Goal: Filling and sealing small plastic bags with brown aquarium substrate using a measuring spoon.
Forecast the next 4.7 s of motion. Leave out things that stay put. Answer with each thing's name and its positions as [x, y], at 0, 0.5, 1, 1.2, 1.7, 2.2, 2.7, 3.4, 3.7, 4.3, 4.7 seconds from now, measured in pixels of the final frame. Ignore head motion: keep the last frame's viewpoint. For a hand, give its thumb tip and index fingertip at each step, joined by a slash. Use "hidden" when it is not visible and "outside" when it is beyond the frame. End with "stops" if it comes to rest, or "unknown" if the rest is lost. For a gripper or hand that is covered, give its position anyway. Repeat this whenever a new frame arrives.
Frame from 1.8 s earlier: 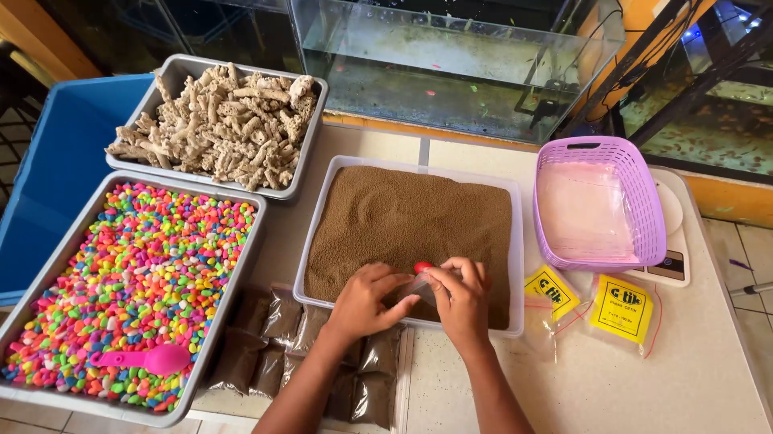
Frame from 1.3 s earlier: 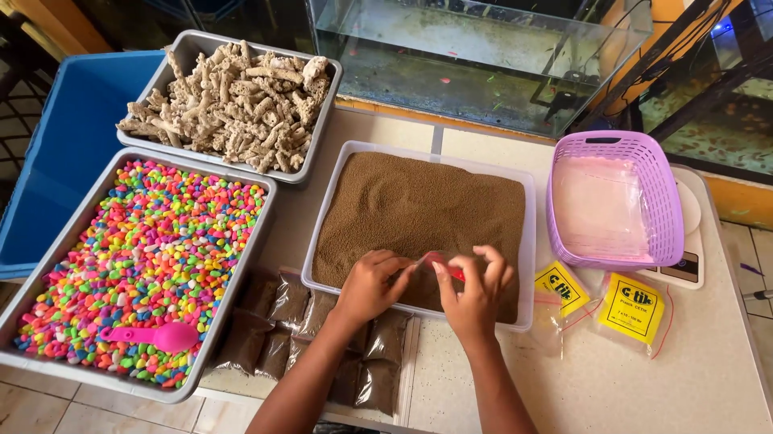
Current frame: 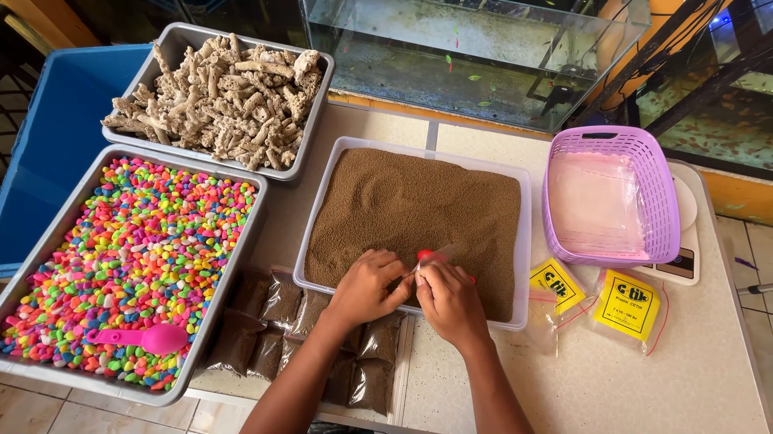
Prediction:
small clear zip bag: [432, 259] [423, 264] [421, 269] [419, 273] [417, 258] [413, 255] [407, 250] [410, 253] stops
left hand: [412, 281]/[406, 279] [412, 281]/[406, 280] [411, 281]/[405, 282] [408, 280]/[403, 282] [405, 274]/[396, 277] [407, 273]/[396, 278] [417, 280]/[410, 272] [381, 248]/[377, 230] [388, 246]/[396, 236] [376, 246]/[388, 232] [375, 244]/[388, 233]
right hand: [419, 279]/[419, 282] [419, 279]/[421, 282] [421, 280]/[422, 283] [428, 281]/[428, 287] [438, 276]/[439, 279] [432, 276]/[417, 273] [425, 280]/[419, 264] [432, 281]/[434, 252] [434, 280]/[430, 259] [431, 285]/[438, 252] [429, 282]/[436, 251]

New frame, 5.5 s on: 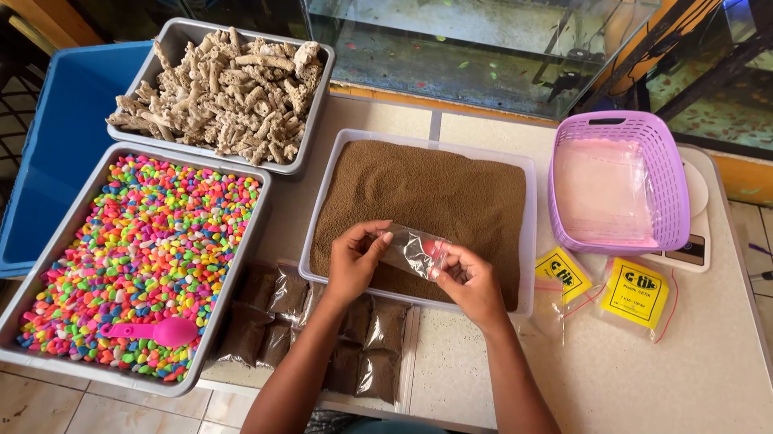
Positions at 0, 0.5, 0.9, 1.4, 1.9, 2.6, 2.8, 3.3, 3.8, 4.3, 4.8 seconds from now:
small clear zip bag: [414, 251] [413, 251] [414, 251] [413, 273] [404, 273] [362, 251] [348, 247] stops
red measuring spoon: [436, 251] [436, 251] [436, 251] [436, 251] [436, 251] [436, 251] [436, 251] [443, 262] [430, 260] [414, 268] [396, 267]
left hand: [390, 236]/[389, 223] [386, 233]/[390, 224] [399, 242]/[392, 217] [423, 300]/[424, 251] [417, 298]/[414, 253] [383, 272]/[367, 228] [369, 269]/[354, 224] [369, 278]/[358, 229] [369, 277]/[359, 230] [366, 270]/[355, 226] [365, 270]/[356, 226]
right hand: [434, 274]/[440, 244] [434, 275]/[439, 246] [434, 276]/[440, 246] [419, 282]/[420, 260] [419, 277]/[418, 264] [461, 283]/[462, 279] [476, 272]/[477, 264] [472, 274]/[474, 267] [467, 270]/[469, 269] [456, 274]/[454, 270] [429, 275]/[421, 257]

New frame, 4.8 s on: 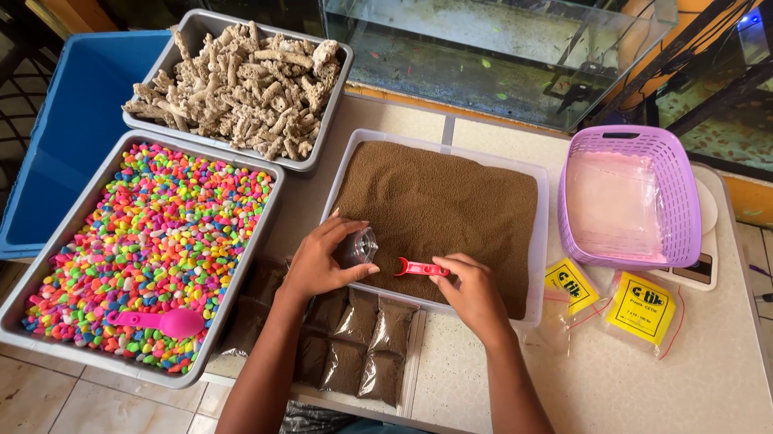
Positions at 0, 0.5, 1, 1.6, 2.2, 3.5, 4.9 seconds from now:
red measuring spoon: [420, 269] [415, 263] [386, 258] [362, 266] [381, 264] [425, 255] [388, 272]
left hand: [377, 270]/[369, 226] [377, 268]/[366, 224] [378, 274]/[367, 225] [377, 271]/[367, 227] [377, 269]/[366, 225] [368, 257]/[356, 212] [384, 273]/[373, 225]
right hand: [439, 279]/[431, 261] [446, 273]/[442, 255] [424, 263]/[419, 243] [394, 267]/[383, 260] [413, 268]/[406, 268] [436, 270]/[434, 263] [434, 273]/[440, 264]

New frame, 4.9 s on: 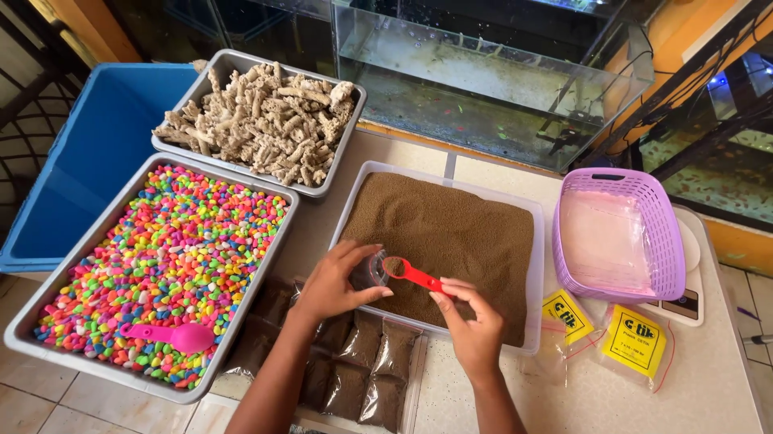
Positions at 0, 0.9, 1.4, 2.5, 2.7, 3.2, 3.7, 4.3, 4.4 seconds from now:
small clear zip bag: [371, 270] [390, 281] [410, 277] [397, 267] [398, 268] [409, 279] [408, 283] [408, 277] [408, 277]
red measuring spoon: [414, 276] [428, 288] [470, 308] [447, 245] [448, 278] [477, 274] [480, 288] [479, 282] [479, 281]
left hand: [389, 295]/[379, 249] [413, 305]/[406, 260] [418, 295]/[415, 262] [410, 286]/[398, 249] [412, 285]/[400, 247] [421, 307]/[408, 256] [424, 313]/[414, 261] [421, 301]/[412, 255] [421, 300]/[411, 255]
right hand: [436, 296]/[442, 288] [455, 308]/[453, 304] [486, 322]/[485, 306] [465, 260]/[455, 256] [469, 292]/[460, 292] [491, 292]/[485, 282] [473, 300]/[487, 281] [485, 296]/[490, 283] [486, 295]/[491, 282]

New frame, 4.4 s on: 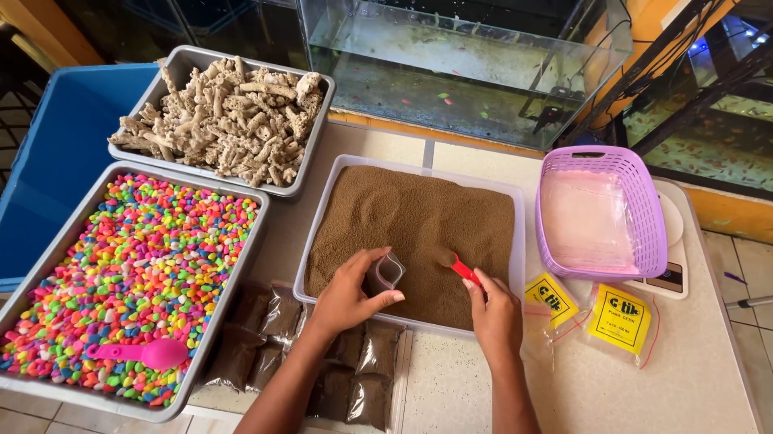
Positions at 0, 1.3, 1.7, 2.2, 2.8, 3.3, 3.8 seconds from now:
small clear zip bag: [386, 272] [389, 277] [381, 283] [382, 282] [381, 273] [337, 247] [358, 258]
red measuring spoon: [463, 270] [439, 282] [412, 292] [401, 289] [431, 277] [451, 275] [448, 283]
left hand: [400, 295]/[389, 249] [403, 307]/[394, 254] [402, 306]/[393, 257] [401, 306]/[393, 257] [395, 294]/[390, 253] [328, 258]/[334, 236] [372, 275]/[357, 233]
right hand: [469, 284]/[475, 270] [454, 307]/[460, 283] [424, 316]/[430, 292] [420, 312]/[415, 296] [455, 299]/[461, 286] [469, 290]/[468, 279] [459, 295]/[461, 283]

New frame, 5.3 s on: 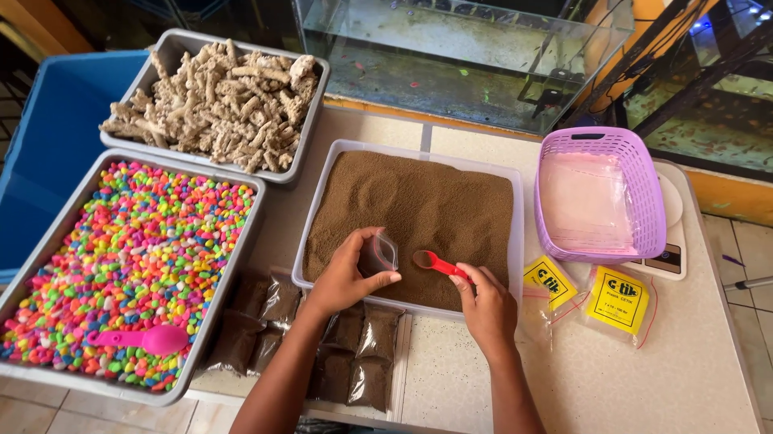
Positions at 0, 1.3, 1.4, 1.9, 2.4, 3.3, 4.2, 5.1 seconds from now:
small clear zip bag: [379, 254] [383, 259] [382, 258] [370, 245] [363, 243] [371, 245] [378, 252] [373, 247]
red measuring spoon: [441, 266] [396, 263] [396, 264] [455, 251] [442, 263] [441, 259] [415, 254] [448, 251]
left hand: [396, 281]/[381, 232] [399, 278]/[392, 238] [399, 278]/[392, 236] [381, 257]/[376, 231] [375, 255]/[364, 223] [386, 264]/[368, 221] [394, 272]/[382, 228] [387, 262]/[375, 225]
right hand: [453, 277]/[457, 265] [423, 285]/[413, 275] [429, 285]/[416, 275] [465, 268]/[472, 255] [459, 273]/[462, 255] [454, 274]/[460, 257] [431, 273]/[441, 254] [465, 269]/[468, 252]

